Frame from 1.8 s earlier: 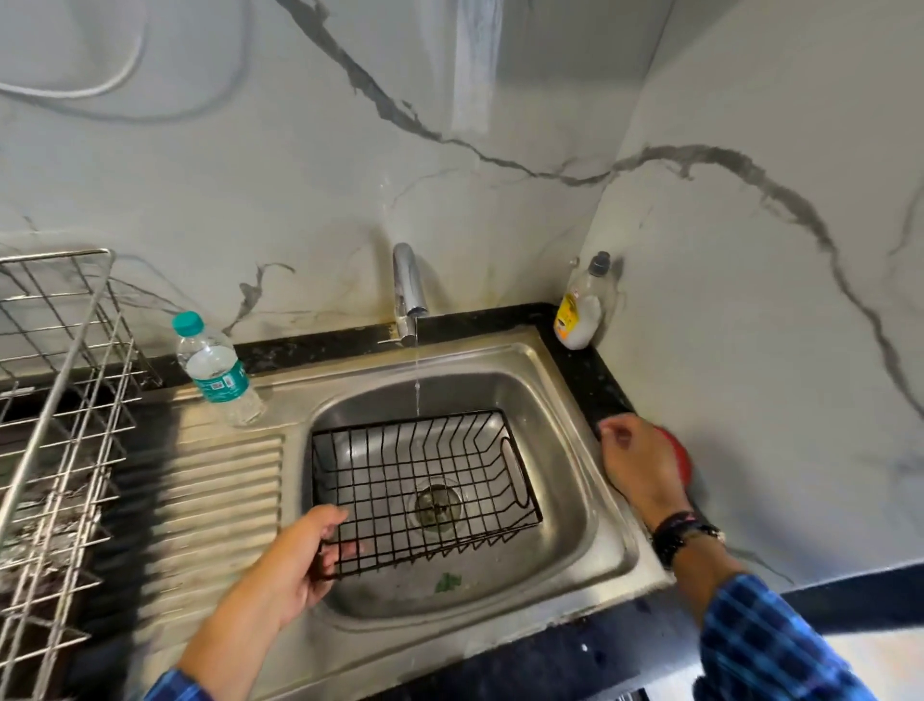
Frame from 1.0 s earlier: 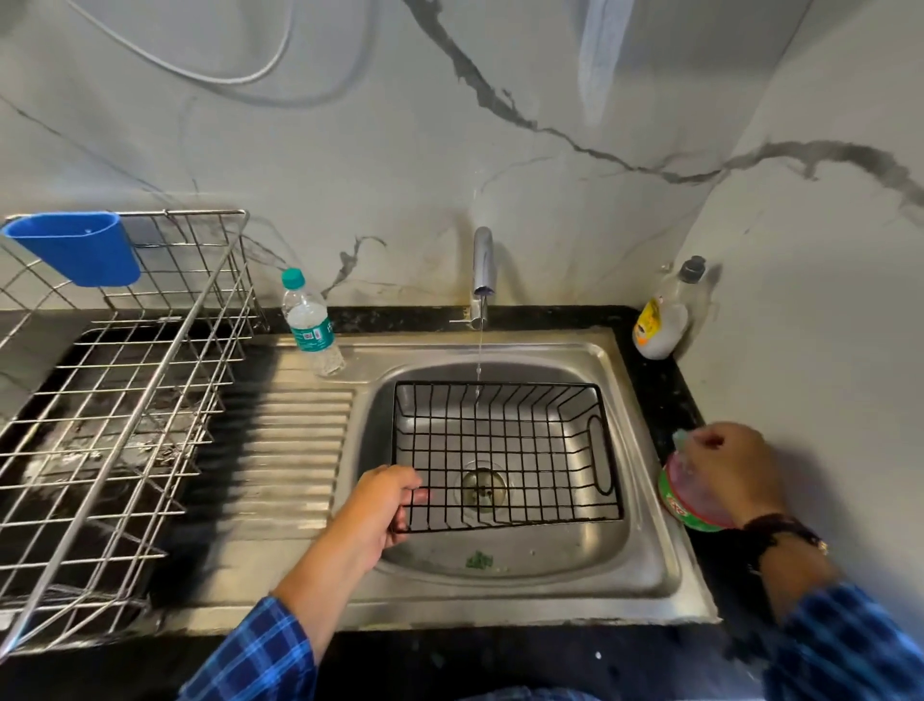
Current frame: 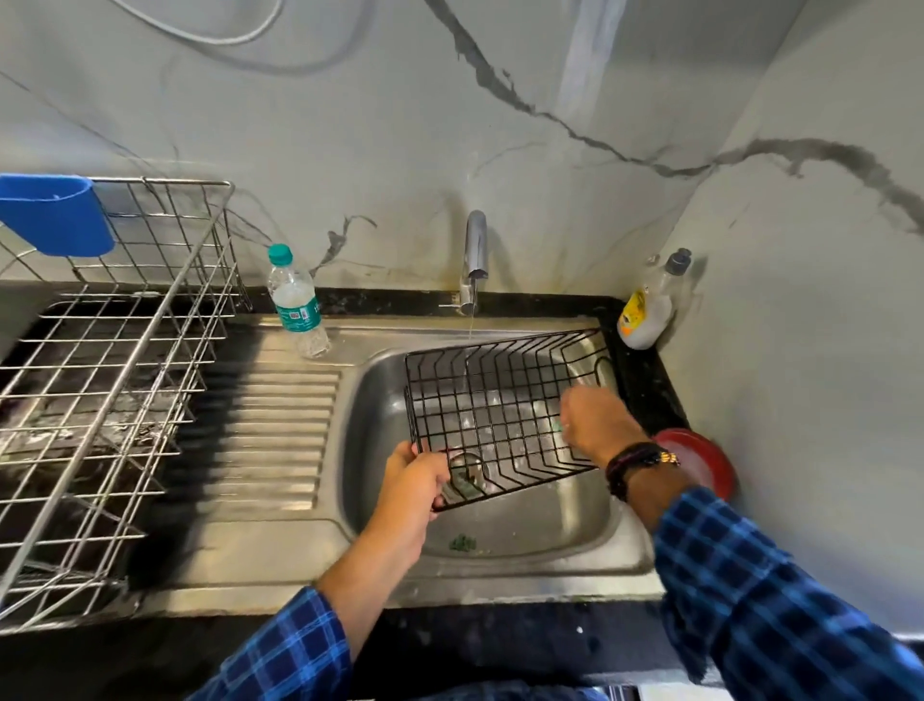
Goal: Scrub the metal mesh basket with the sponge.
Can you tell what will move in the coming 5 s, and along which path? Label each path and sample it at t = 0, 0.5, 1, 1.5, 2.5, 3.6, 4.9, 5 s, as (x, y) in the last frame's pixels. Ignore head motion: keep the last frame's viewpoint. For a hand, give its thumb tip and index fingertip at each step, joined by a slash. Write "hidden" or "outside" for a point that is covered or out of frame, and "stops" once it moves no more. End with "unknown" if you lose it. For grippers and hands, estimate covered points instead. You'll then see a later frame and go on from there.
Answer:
black wire mesh basket: (510, 412) (499, 404) (517, 400) (525, 394) (532, 378) (521, 380) (500, 371) (511, 369)
small green scrub sponge: hidden hidden hidden (495, 451) (499, 424) hidden (552, 390) (536, 392)
left hand: (441, 479)/(433, 465) (429, 464)/(425, 455) (425, 436)/(439, 422) (431, 435)/(429, 432) (436, 419)/(438, 401) (442, 426)/(444, 414) (434, 435)/(436, 425) (443, 433)/(439, 424)
right hand: (578, 419)/(571, 417) (546, 432)/(545, 434) (559, 431)/(556, 424) (506, 447)/(492, 440) (477, 439)/(476, 434) (541, 380)/(539, 384) (558, 382)/(561, 375) (528, 383)/(534, 380)

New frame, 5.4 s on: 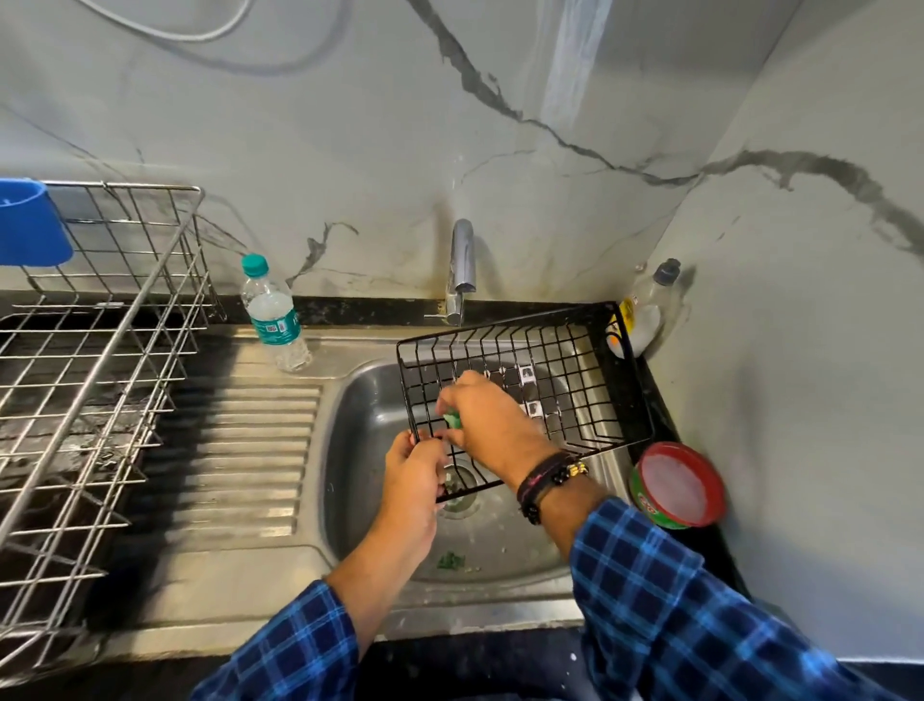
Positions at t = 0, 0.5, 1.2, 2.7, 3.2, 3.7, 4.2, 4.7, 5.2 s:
black wire mesh basket: (525, 393) (536, 394) (525, 380) (527, 378) (528, 373) (528, 375) (525, 368) (536, 390) (507, 387)
small green scrub sponge: (453, 421) (460, 389) (470, 344) hidden (454, 413) (406, 364) (456, 385) (505, 406) (555, 427)
left hand: (439, 459)/(432, 449) (445, 467)/(438, 456) (463, 495)/(463, 484) (446, 456)/(442, 440) (439, 447)/(439, 431) (432, 454)/(443, 424) (427, 423)/(443, 402) (436, 418)/(435, 391) (410, 408)/(405, 373)
right hand: (448, 426)/(439, 414) (470, 363)/(468, 363) (464, 347)/(468, 342) (495, 330)/(498, 328) (439, 428)/(436, 425) (414, 372)/(409, 366) (427, 444)/(421, 445) (455, 427)/(447, 423) (564, 409)/(562, 413)

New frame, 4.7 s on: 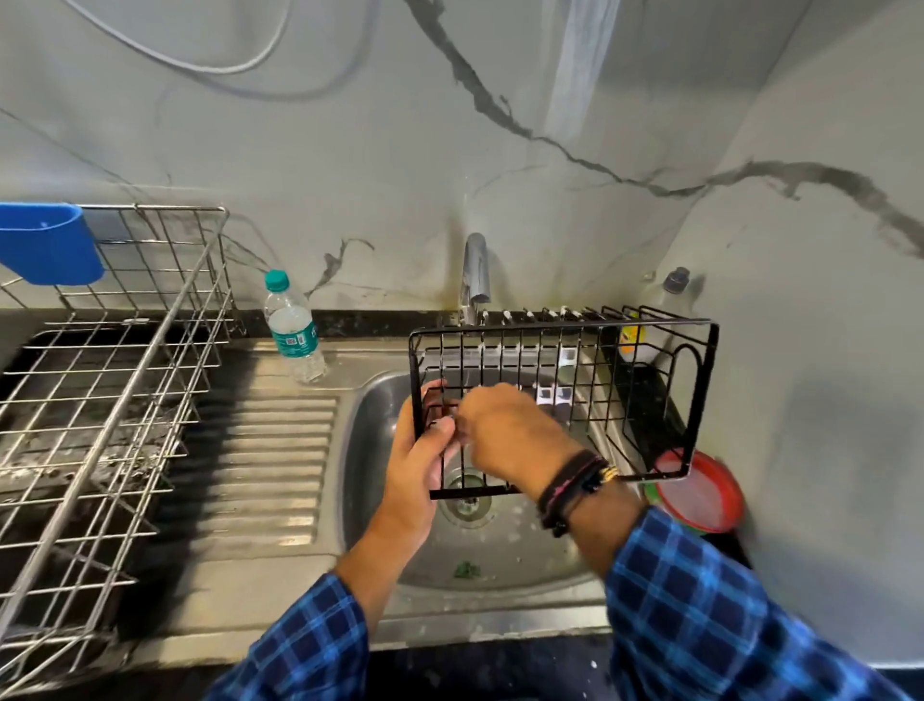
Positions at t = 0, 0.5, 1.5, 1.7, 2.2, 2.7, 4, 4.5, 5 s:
black wire mesh basket: (552, 396) (524, 394) (514, 393) (506, 389) (533, 374) (507, 407) (547, 438) (546, 431) (491, 413)
small green scrub sponge: (521, 412) (570, 432) hidden hidden hidden (549, 429) (436, 443) (430, 428) (561, 361)
left hand: (455, 424)/(452, 399) (430, 415)/(424, 382) (444, 408)/(423, 355) (454, 408)/(426, 339) (471, 403)/(465, 352) (456, 434)/(429, 374) (463, 485)/(464, 475) (453, 477)/(457, 460) (419, 453)/(406, 376)
right hand: (473, 434)/(465, 429) (579, 415)/(577, 419) (582, 423)/(564, 400) (600, 413)/(580, 398) (589, 403)/(576, 405) (575, 415)/(567, 416) (437, 456)/(437, 453) (431, 448)/(433, 439) (575, 340)/(577, 345)

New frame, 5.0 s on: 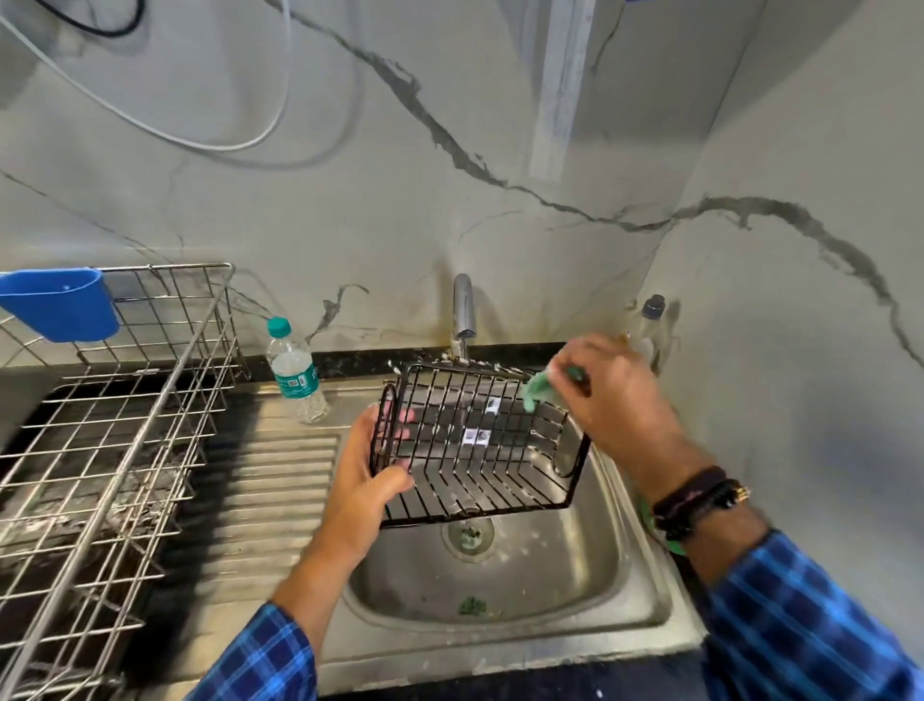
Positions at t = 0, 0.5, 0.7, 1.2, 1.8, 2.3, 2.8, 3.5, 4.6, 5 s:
black wire mesh basket: (479, 441) (505, 459) (499, 444) (504, 458) (532, 453) (503, 430) (492, 426) (501, 427) (500, 430) (485, 420)
small green scrub sponge: (540, 387) (525, 430) (511, 478) (511, 549) (470, 433) (500, 443) (498, 429) (554, 385) (509, 364) (557, 365)
left hand: (412, 481)/(399, 410) (423, 454)/(400, 421) (386, 396)/(402, 440) (418, 412)/(435, 428) (438, 430)/(459, 469) (408, 418)/(429, 435) (395, 413)/(411, 441) (429, 408)/(435, 460) (417, 419)/(432, 453) (397, 411)/(421, 434)
right hand: (552, 368)/(554, 372) (533, 414)/(533, 417) (515, 462)/(517, 471) (516, 534)/(519, 534) (445, 424)/(445, 425) (485, 434)/(486, 436) (523, 445)/(512, 449) (539, 380)/(533, 374) (503, 362)/(496, 350) (547, 366)/(538, 359)

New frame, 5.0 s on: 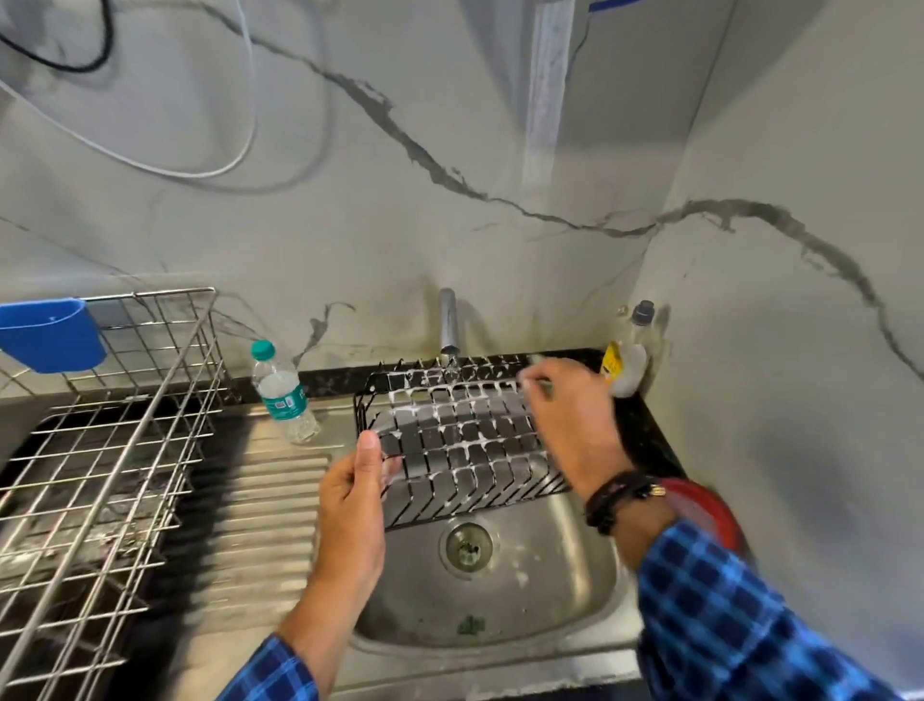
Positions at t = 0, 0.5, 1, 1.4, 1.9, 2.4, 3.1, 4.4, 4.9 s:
black wire mesh basket: (465, 439) (457, 431) (450, 461) (420, 442) (427, 439) (474, 436) (467, 449) (463, 457) (420, 440)
small green scrub sponge: (540, 379) (511, 400) (453, 368) (421, 448) (424, 434) (496, 468) hidden hidden (482, 550)
left hand: (371, 435)/(403, 455) (366, 422)/(388, 460) (429, 423)/(422, 483) (394, 418)/(388, 438) (386, 394)/(377, 411) (388, 412)/(393, 420) (347, 423)/(389, 441) (343, 448)/(388, 455) (300, 442)/(332, 464)
right hand: (529, 380)/(520, 373) (496, 397)/(485, 389) (440, 365)/(429, 355) (437, 482)/(422, 484) (437, 461)/(423, 453) (519, 483)/(506, 474) (564, 395)/(553, 406) (468, 394)/(442, 365) (642, 427)/(629, 412)

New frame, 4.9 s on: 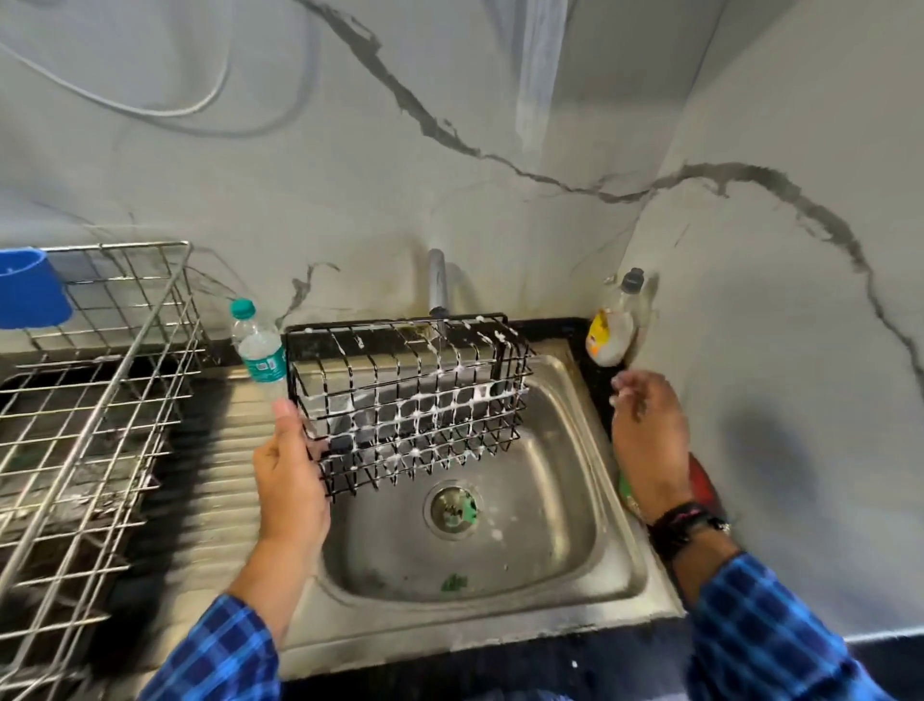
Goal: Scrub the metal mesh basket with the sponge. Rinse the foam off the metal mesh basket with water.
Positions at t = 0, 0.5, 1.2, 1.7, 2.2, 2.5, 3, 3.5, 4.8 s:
black wire mesh basket: (409, 400) (350, 420) (358, 440) (409, 427) (429, 388) (452, 362) (456, 349) (441, 371) (468, 381)
small green scrub sponge: (469, 507) (449, 504) (499, 440) (577, 455) (659, 472) stops
left hand: (284, 399)/(317, 423) (207, 443)/(260, 450) (217, 468)/(284, 465) (303, 424)/(336, 434) (348, 385)/(374, 399) (380, 349)/(411, 373) (397, 343)/(418, 372) (373, 354)/(382, 377) (393, 355)/(396, 354)
right hand: (629, 391)/(617, 377) (457, 507)/(451, 504) (508, 449)/(508, 449) (654, 491)/(646, 483) (505, 363)/(508, 339) (405, 341)/(424, 305) (432, 354)/(460, 320) (474, 341)/(508, 321) (416, 352)/(433, 377)

